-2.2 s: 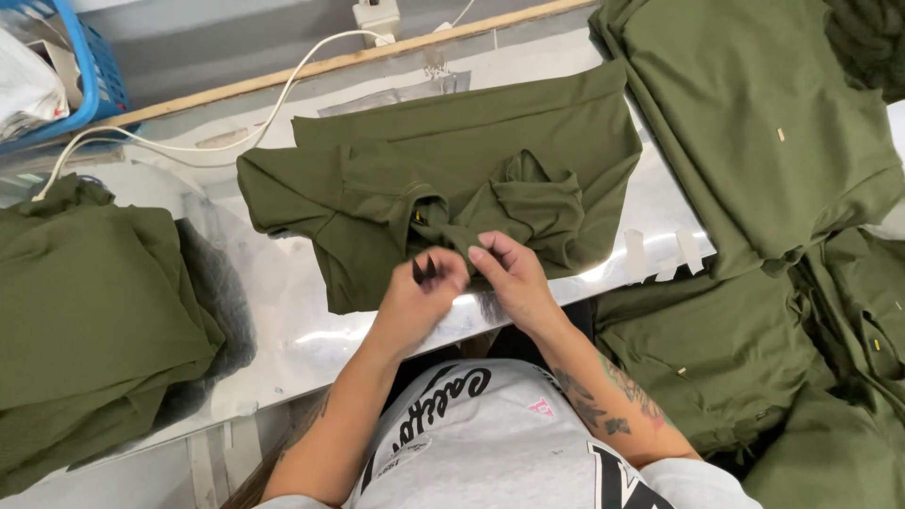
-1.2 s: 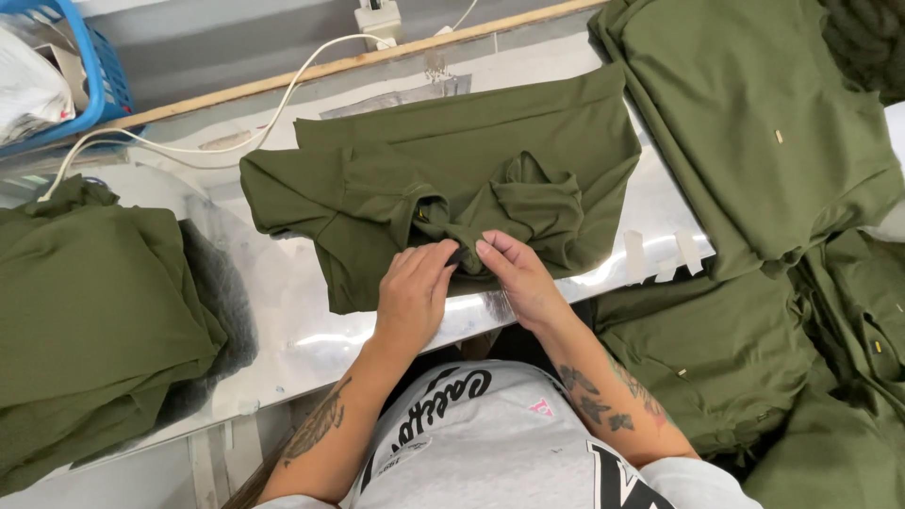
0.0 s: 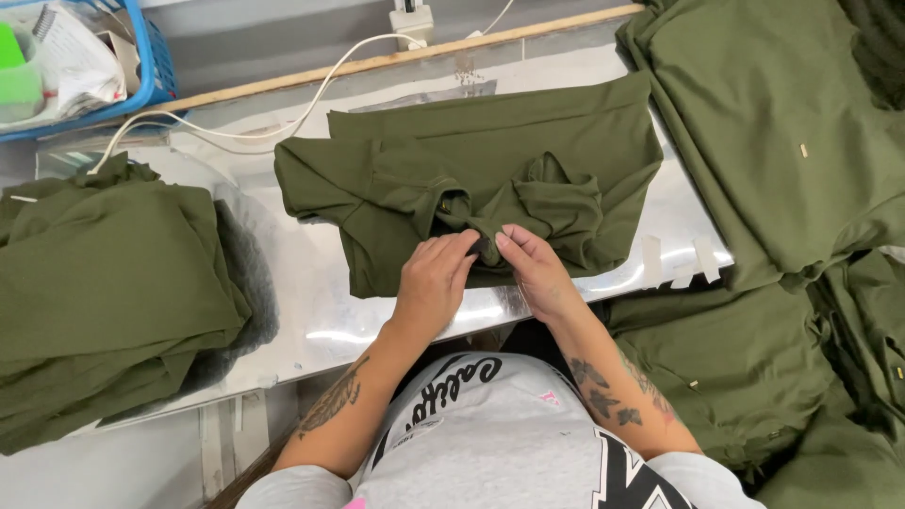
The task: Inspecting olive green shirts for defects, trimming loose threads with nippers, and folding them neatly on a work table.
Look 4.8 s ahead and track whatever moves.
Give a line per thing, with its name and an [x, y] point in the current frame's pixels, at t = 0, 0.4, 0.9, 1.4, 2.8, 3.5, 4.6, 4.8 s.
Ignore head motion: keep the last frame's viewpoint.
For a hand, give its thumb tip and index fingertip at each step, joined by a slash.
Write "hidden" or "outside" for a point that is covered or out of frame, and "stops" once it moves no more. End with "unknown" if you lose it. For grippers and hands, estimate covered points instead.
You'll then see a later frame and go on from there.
olive green shirt: [478, 184] [474, 182] [474, 180] [470, 180] [526, 182] [534, 177] [464, 180] [462, 182]
black thread nippers: [472, 247] [468, 248] [458, 260] [453, 256] [430, 249] [435, 243] [452, 253] [453, 256]
left hand: [472, 253]/[479, 234] [471, 255]/[475, 236] [477, 252]/[479, 242] [477, 253]/[477, 252] [459, 238]/[456, 232] [453, 240]/[453, 206] [476, 236]/[482, 232] [475, 239]/[479, 236]

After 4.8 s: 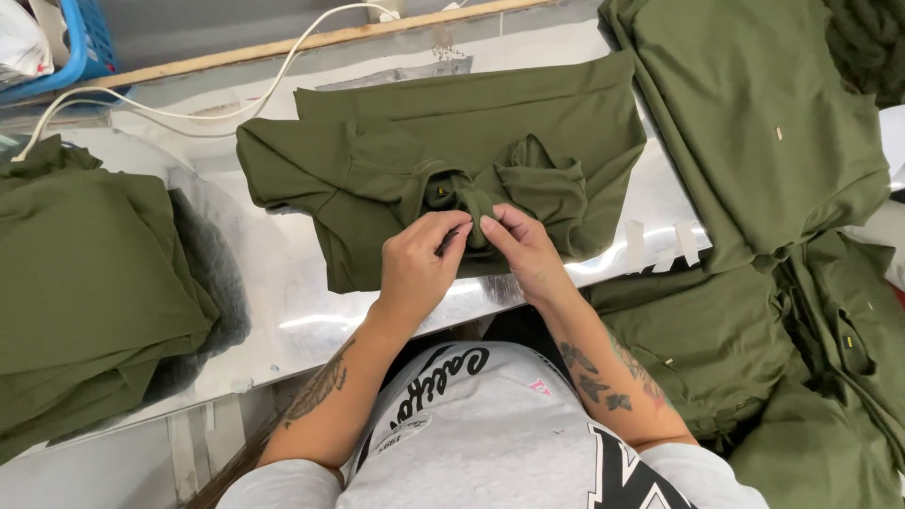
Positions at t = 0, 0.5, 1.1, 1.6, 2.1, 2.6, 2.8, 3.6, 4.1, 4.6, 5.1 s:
olive green shirt: [450, 165] [454, 166] [458, 164] [453, 164] [450, 173] [473, 168] [498, 159] [524, 158] [471, 169] [458, 163] [454, 164]
black thread nippers: [443, 243] [431, 231] [466, 228] [460, 217] [448, 240] [449, 237] [444, 232] [437, 232] [426, 221] [435, 235] [440, 249]
left hand: [465, 224]/[469, 222] [464, 233]/[466, 228] [469, 235]/[472, 215] [462, 227]/[466, 206] [472, 233]/[479, 203] [463, 227]/[473, 207] [460, 223]/[471, 204] [462, 226]/[462, 193] [450, 218]/[448, 202] [466, 220]/[466, 214] [460, 229]/[463, 226]
right hand: [487, 219]/[480, 223] [489, 215]/[483, 221] [495, 219]/[486, 226] [495, 216]/[481, 218] [477, 222]/[476, 208] [477, 218]/[482, 236] [483, 214]/[486, 238] [489, 210]/[494, 240] [481, 221]/[470, 216] [486, 209]/[480, 206] [470, 217]/[475, 217]

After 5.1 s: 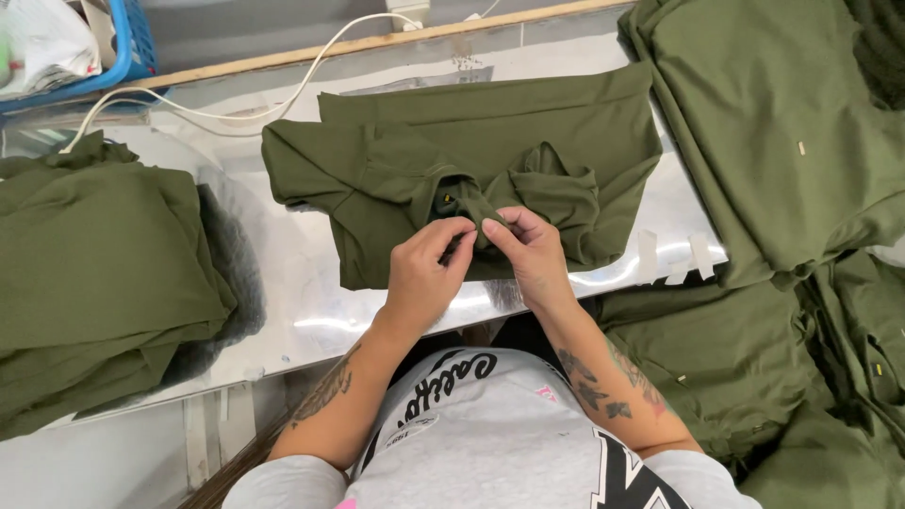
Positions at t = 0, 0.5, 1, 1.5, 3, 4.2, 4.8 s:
black thread nippers: [450, 250] [443, 239] [455, 247] [447, 234] [446, 232] [468, 239] [438, 251]
left hand: [470, 232]/[473, 229] [470, 235]/[473, 235] [468, 230]/[472, 228] [466, 217]/[467, 211] [468, 227]/[460, 213] [468, 242]/[475, 221] [468, 241]/[467, 232]
right hand: [481, 221]/[486, 221] [491, 212]/[491, 212] [482, 223]/[492, 215] [486, 208]/[488, 212] [499, 206]/[490, 201] [492, 215]/[485, 223] [490, 225]/[481, 224]

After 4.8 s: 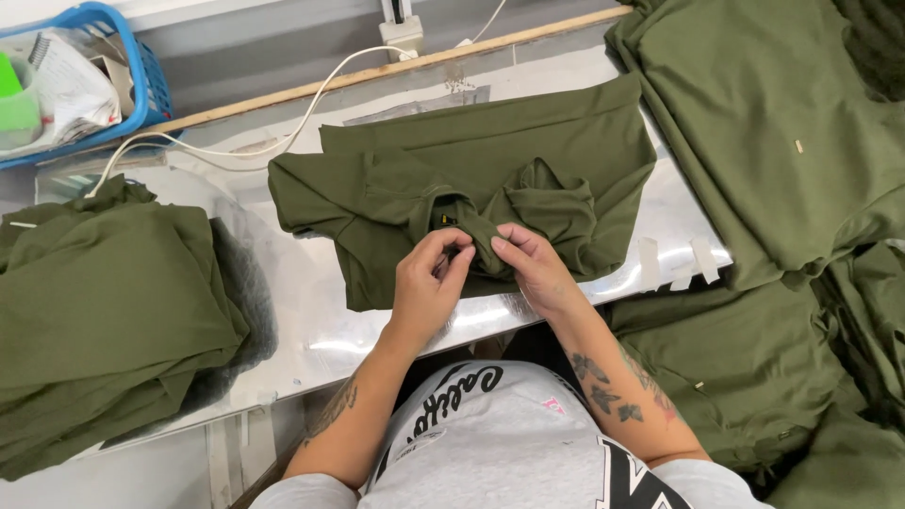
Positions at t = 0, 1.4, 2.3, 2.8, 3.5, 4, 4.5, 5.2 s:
black thread nippers: [443, 263] [458, 265] [437, 245] [455, 261] [458, 269] [452, 257] [460, 255] [475, 247]
left hand: [470, 252]/[469, 243] [473, 249]/[478, 239] [462, 235]/[473, 226] [475, 243]/[476, 236] [473, 251]/[474, 244] [468, 246]/[473, 240] [470, 246]/[472, 244] [477, 256]/[480, 231]

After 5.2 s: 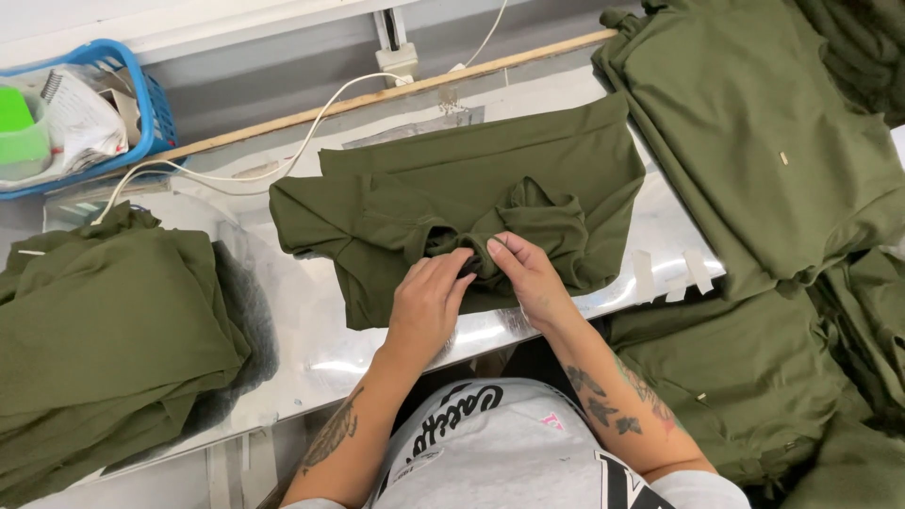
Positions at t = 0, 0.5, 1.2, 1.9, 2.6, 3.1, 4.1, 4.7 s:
black thread nippers: [468, 266] [470, 272] [468, 272] [471, 272] [469, 275] [462, 274] [451, 270] [443, 264]
left hand: [471, 274]/[472, 250] [473, 279]/[474, 257] [473, 282]/[470, 253] [476, 281]/[475, 253] [474, 286]/[475, 259] [467, 280]/[466, 263] [473, 259]/[479, 242] [469, 252]/[474, 241]
right hand: [495, 243]/[486, 254] [492, 246]/[482, 256] [492, 245]/[481, 256] [496, 244]/[486, 255] [491, 247]/[486, 261] [483, 250]/[479, 263] [491, 239]/[480, 259] [479, 252]/[477, 244]

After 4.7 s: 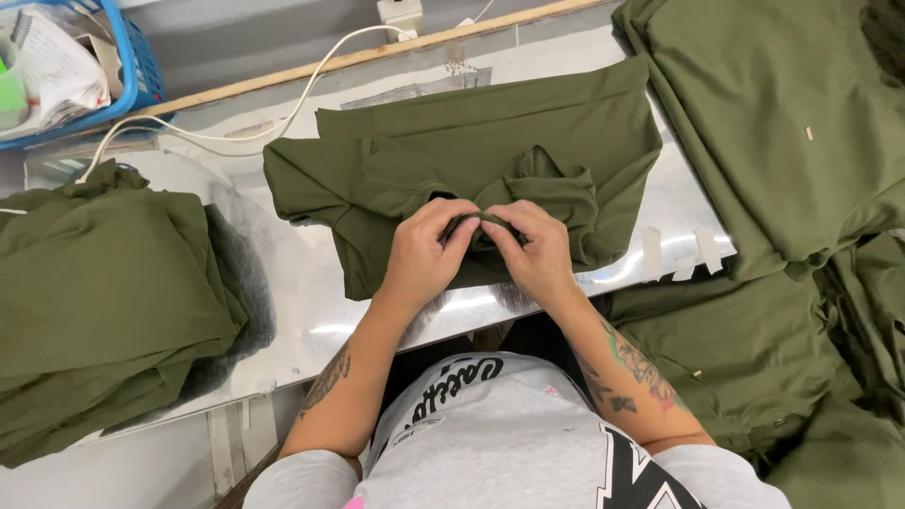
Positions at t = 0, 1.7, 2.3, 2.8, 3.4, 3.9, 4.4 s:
olive green shirt: [467, 173] outside outside outside outside outside hidden
black thread nippers: [447, 233] hidden [619, 218] [376, 172] [380, 172] hidden hidden
olive green shirt: [715, 359] [715, 359] [715, 359] [715, 359] [713, 362] [778, 488] [670, 166]
left hand: [474, 221]/[481, 210] outside [631, 239]/[645, 221] [380, 176]/[384, 156] [385, 172]/[392, 159] [633, 331]/[618, 279] [511, 187]/[496, 179]
right hand: [485, 221]/[483, 214] outside [691, 435]/[695, 446] [716, 441]/[716, 453] [738, 421]/[746, 438] outside outside

